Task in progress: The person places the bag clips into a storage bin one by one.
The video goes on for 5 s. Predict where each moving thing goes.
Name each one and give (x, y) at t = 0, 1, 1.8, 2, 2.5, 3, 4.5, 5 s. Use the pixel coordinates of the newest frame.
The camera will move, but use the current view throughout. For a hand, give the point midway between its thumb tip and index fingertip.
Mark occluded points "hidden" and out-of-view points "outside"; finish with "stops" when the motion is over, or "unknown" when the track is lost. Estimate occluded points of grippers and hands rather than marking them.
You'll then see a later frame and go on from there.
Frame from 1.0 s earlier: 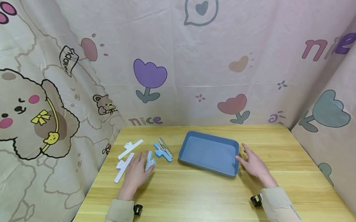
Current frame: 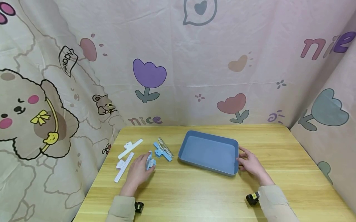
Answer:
blue rectangular tray: (209, 153) (210, 155) (210, 155) (210, 155) (210, 155) (210, 155) (207, 160) (204, 160)
pale blue patterned bag clip: (150, 163) (150, 164) (150, 165) (151, 165) (154, 170) (155, 171) (168, 155) (187, 152)
left hand: (148, 161) (149, 162) (149, 162) (150, 162) (153, 165) (150, 166) (157, 157) (177, 153)

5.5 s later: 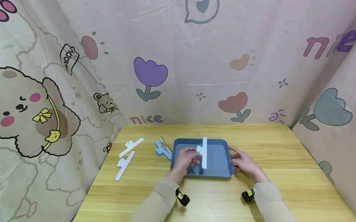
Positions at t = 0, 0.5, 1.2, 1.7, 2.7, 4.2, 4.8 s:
pale blue patterned bag clip: (204, 152) (212, 154) (220, 158) (224, 160) stops
left hand: (195, 152) (204, 154) (214, 158) (218, 162) (192, 154) (153, 148) (156, 146)

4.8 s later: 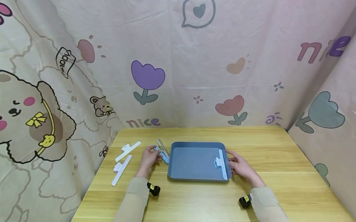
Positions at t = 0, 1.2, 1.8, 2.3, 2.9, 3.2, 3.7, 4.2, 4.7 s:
translucent yellow bag clip: (163, 149) (165, 148) (165, 148) (163, 148) (159, 143) (162, 143) (171, 146) (180, 149) (189, 154)
left hand: (154, 150) (157, 148) (159, 146) (156, 146) (151, 143) (154, 143) (162, 145) (170, 148) (180, 152)

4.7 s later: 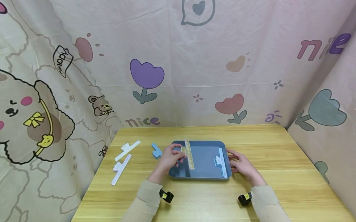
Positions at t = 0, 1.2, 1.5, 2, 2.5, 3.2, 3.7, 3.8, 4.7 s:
translucent yellow bag clip: (189, 154) (206, 159) (207, 160) (210, 160) stops
left hand: (180, 151) (200, 155) (201, 156) (205, 158) (206, 159) (205, 160) (192, 157) (189, 157) (155, 158)

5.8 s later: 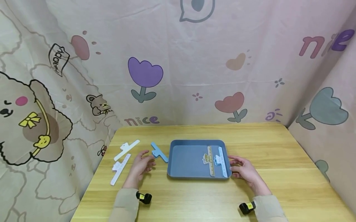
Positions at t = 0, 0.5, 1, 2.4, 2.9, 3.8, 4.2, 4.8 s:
sky blue bag clip: (159, 152) (159, 152) (159, 152) (158, 152) (156, 152) (160, 147) (168, 147) (182, 150)
left hand: (146, 155) (148, 155) (149, 154) (148, 153) (146, 153) (150, 147) (158, 146) (172, 148)

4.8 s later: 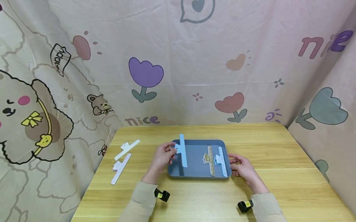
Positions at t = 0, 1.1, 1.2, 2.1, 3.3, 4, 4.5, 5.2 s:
sky blue bag clip: (182, 150) (195, 157) (196, 158) (199, 160) stops
left hand: (173, 148) (188, 154) (189, 155) (192, 157) (182, 153) (160, 151) (140, 152) (124, 154)

